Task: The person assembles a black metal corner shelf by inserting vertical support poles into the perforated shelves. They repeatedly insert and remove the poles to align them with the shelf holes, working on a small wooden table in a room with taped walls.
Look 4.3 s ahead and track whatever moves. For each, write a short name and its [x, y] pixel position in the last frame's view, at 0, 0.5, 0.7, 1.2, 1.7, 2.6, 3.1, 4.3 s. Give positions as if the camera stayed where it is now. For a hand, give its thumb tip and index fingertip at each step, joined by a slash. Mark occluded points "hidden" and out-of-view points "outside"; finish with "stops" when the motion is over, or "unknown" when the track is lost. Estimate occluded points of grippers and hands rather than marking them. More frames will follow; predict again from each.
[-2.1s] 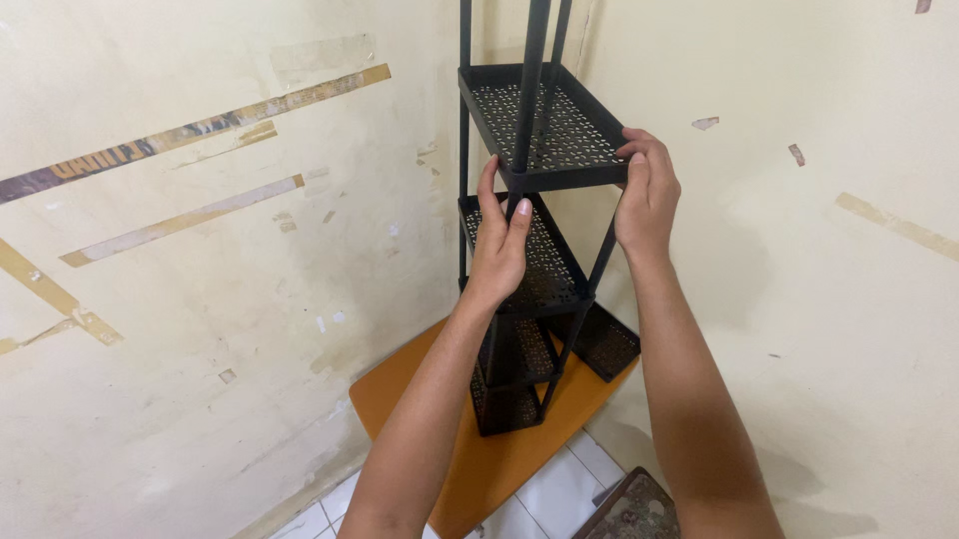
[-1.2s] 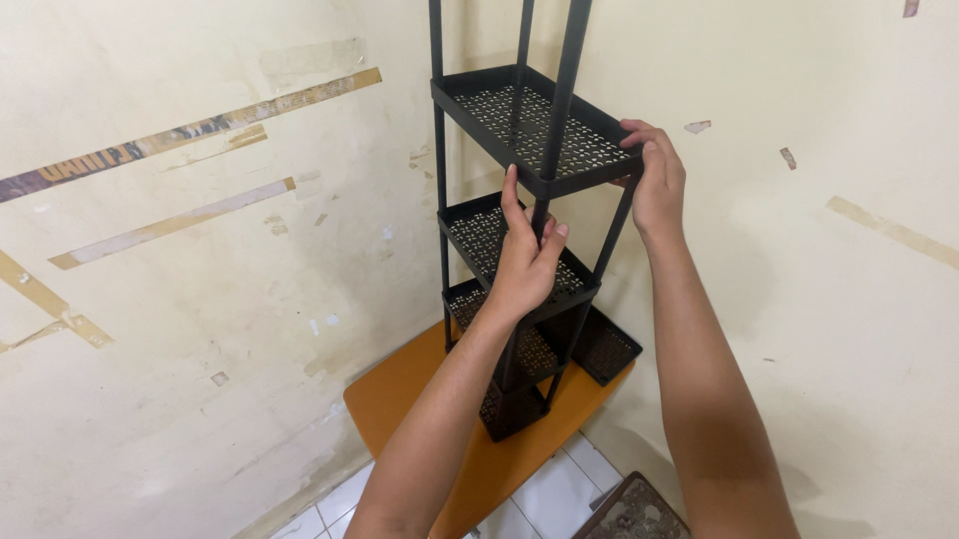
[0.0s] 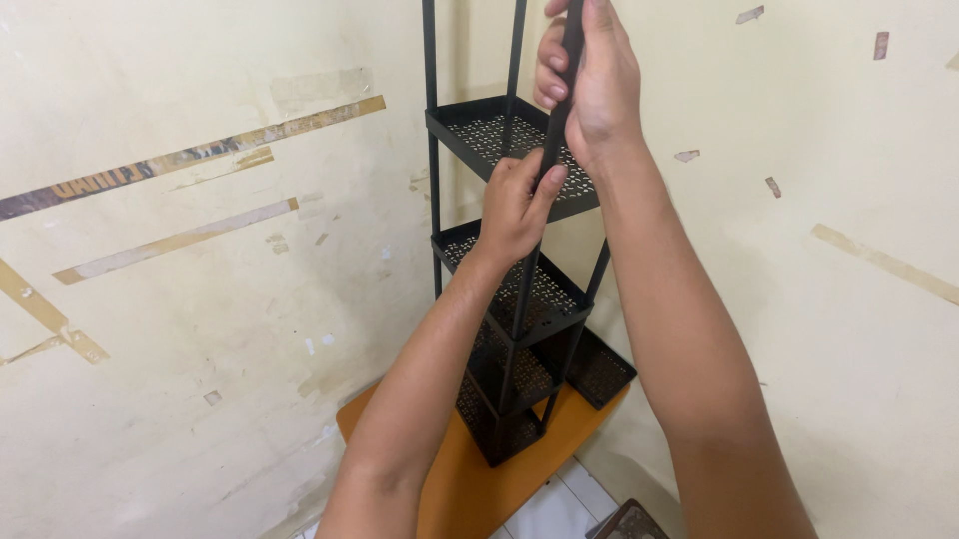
black support pole: [566, 82] [545, 74] [544, 69] [546, 63] [537, 71] [541, 68] [537, 72] [538, 85]
left hand: [566, 165]/[561, 173] [559, 165]/[557, 175] [560, 165]/[555, 180] [564, 185]/[550, 184] [561, 177]/[540, 194] [534, 171]/[533, 199] [533, 172]/[541, 194] [530, 183]/[552, 192]
right hand: outside/[557, 19] outside/[552, 30] outside/[552, 29] [594, 5]/[547, 35] outside/[555, 49] [597, 31]/[552, 83] outside/[552, 35] [594, 0]/outside

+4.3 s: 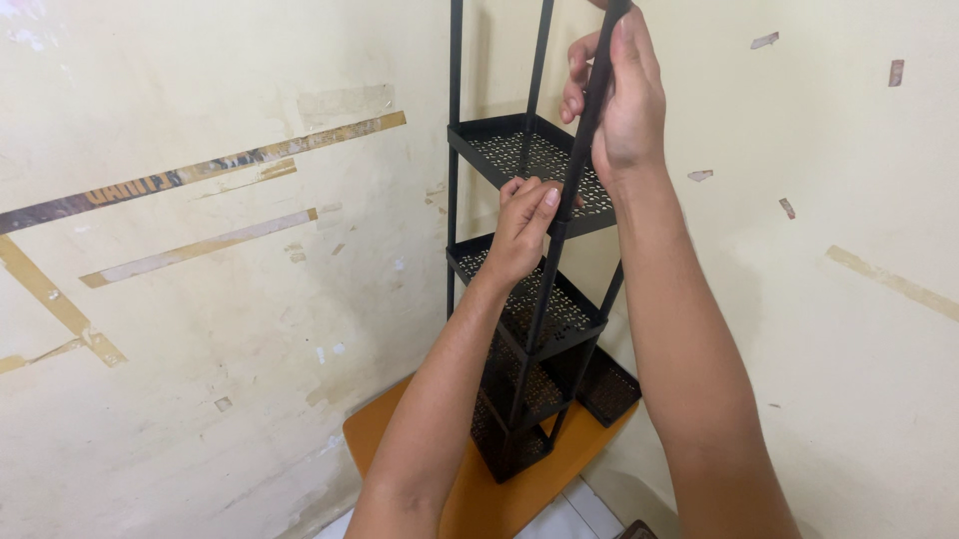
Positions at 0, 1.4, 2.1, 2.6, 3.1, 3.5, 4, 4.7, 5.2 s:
right hand: [630, 20]/outside [616, 31]/[596, 44] [625, 29]/[590, 36] [600, 31]/[601, 29] [613, 30]/[597, 25] [621, 36]/[593, 20] [610, 32]/[600, 37] [582, 62]/[582, 50] [589, 59]/[577, 51]

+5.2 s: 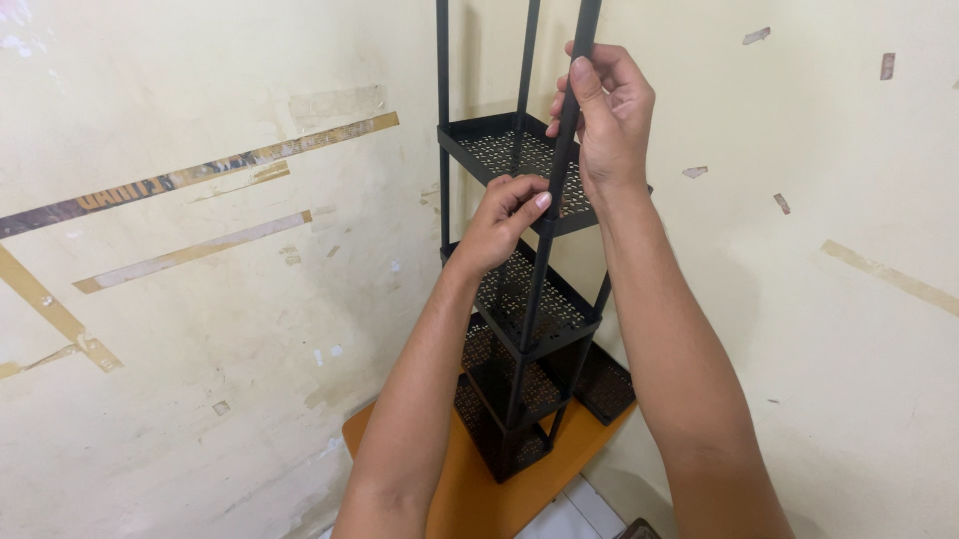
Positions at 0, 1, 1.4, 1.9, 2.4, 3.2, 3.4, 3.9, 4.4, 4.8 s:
black support pole: [572, 99] [570, 101] [569, 102] [569, 101] [568, 97] [568, 97] [571, 98] [591, 99] [536, 172] [506, 238]
left hand: [550, 196]/[555, 196] [547, 199]/[559, 198] [548, 197]/[554, 200] [553, 198]/[554, 203] [549, 202]/[563, 202] [549, 197]/[554, 193] [544, 194]/[555, 192] [517, 177]/[519, 189] [504, 161]/[522, 131] [490, 187]/[510, 166]
right hand: [579, 60]/[567, 52] [566, 78]/[566, 77] [571, 76]/[563, 76] [578, 73]/[559, 70] [562, 95]/[559, 70] [566, 104]/[553, 94] [568, 103]/[556, 89] [595, 99]/[580, 88] [546, 223]/[536, 175] [530, 304]/[509, 274]

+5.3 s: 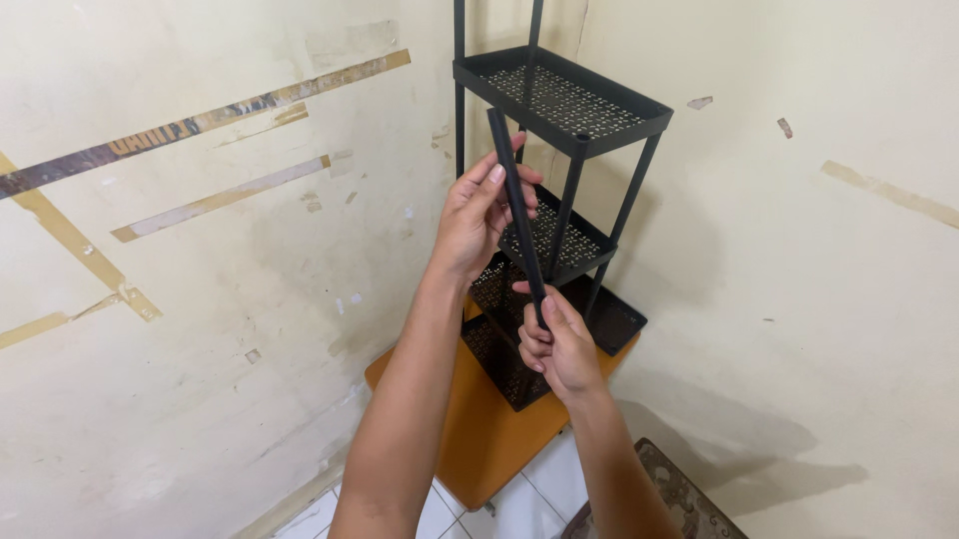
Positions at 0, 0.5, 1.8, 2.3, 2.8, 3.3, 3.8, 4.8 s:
black support pole: [518, 219] [568, 281] [680, 319] [648, 317] [630, 309] [617, 303] [611, 302] [600, 282]
left hand: [500, 167]/[520, 138] [562, 247]/[572, 219] [656, 305]/[661, 296] [631, 314]/[633, 314] [618, 308]/[620, 304] [615, 311]/[609, 310] [607, 318]/[605, 322] [596, 329]/[600, 334]
right hand: [551, 294]/[515, 287] [566, 372]/[552, 347] [701, 383]/[691, 373] [672, 364]/[662, 361] [638, 341]/[636, 339] [629, 331]/[629, 329] [630, 333]/[633, 328] [640, 328]/[637, 326]

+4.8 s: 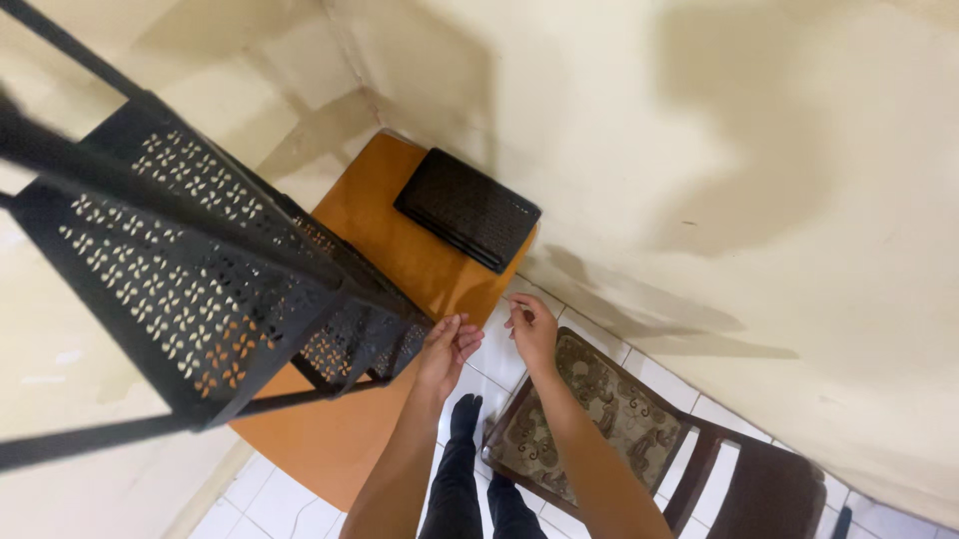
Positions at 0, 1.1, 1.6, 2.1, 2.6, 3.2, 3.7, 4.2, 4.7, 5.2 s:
black tiered shelf rack: [210, 269] [210, 269] [191, 275] [183, 275] [149, 292] [134, 294] [141, 309] outside outside outside
left hand: [454, 317]/[463, 317] [196, 409]/[190, 400] [182, 370]/[184, 341] [211, 372]/[209, 351] [237, 393]/[213, 353] [263, 379]/[222, 325] [290, 382]/[260, 328] outside outside outside
right hand: [512, 303]/[510, 298] [294, 383]/[278, 362] [154, 383]/[160, 354] [219, 344]/[241, 322] [277, 297]/[291, 298] [303, 226]/[312, 226] [311, 200]/[322, 200] [194, 282]/[177, 240] outside outside

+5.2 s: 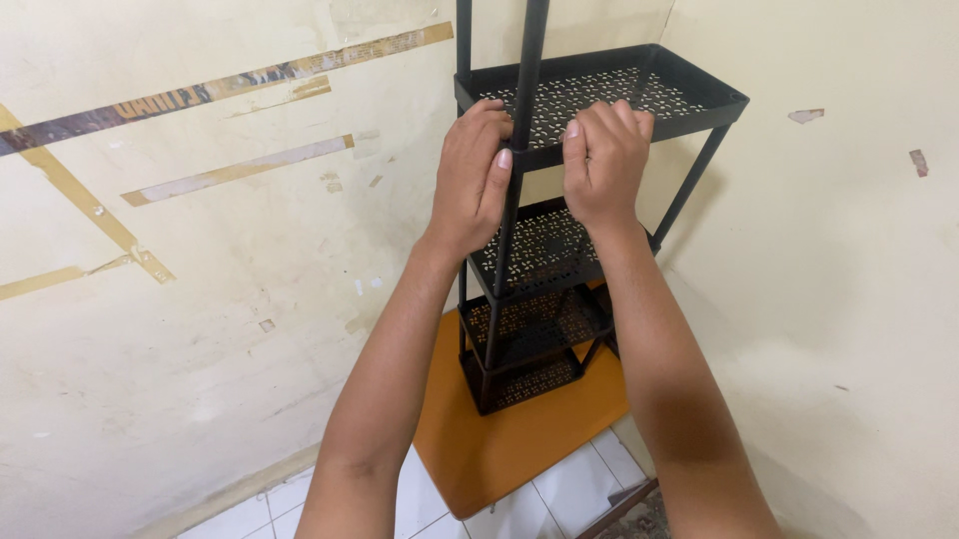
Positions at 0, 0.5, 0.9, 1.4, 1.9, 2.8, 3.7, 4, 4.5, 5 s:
black tiered shelf rack: [551, 243] [555, 249] [554, 245] [544, 253] [545, 253] [550, 255] [558, 254] [557, 255] [556, 257] [543, 263]
black support pole: [530, 63] [530, 63] [530, 63] [530, 63] [587, 40] [599, 30] [606, 21] [607, 19] [595, 24] [595, 26]
left hand: [507, 152]/[513, 130] [544, 171]/[545, 148] [582, 177]/[576, 144] [565, 145]/[564, 134] [602, 145]/[577, 146] [603, 131]/[580, 147] [598, 138]/[577, 151] [601, 132]/[578, 146] [601, 119]/[585, 143] [601, 142]/[579, 119]
right hand: [572, 119]/[571, 146] [599, 116]/[589, 146] [622, 114]/[605, 127] [638, 47]/[606, 55] outside outside outside outside outside outside

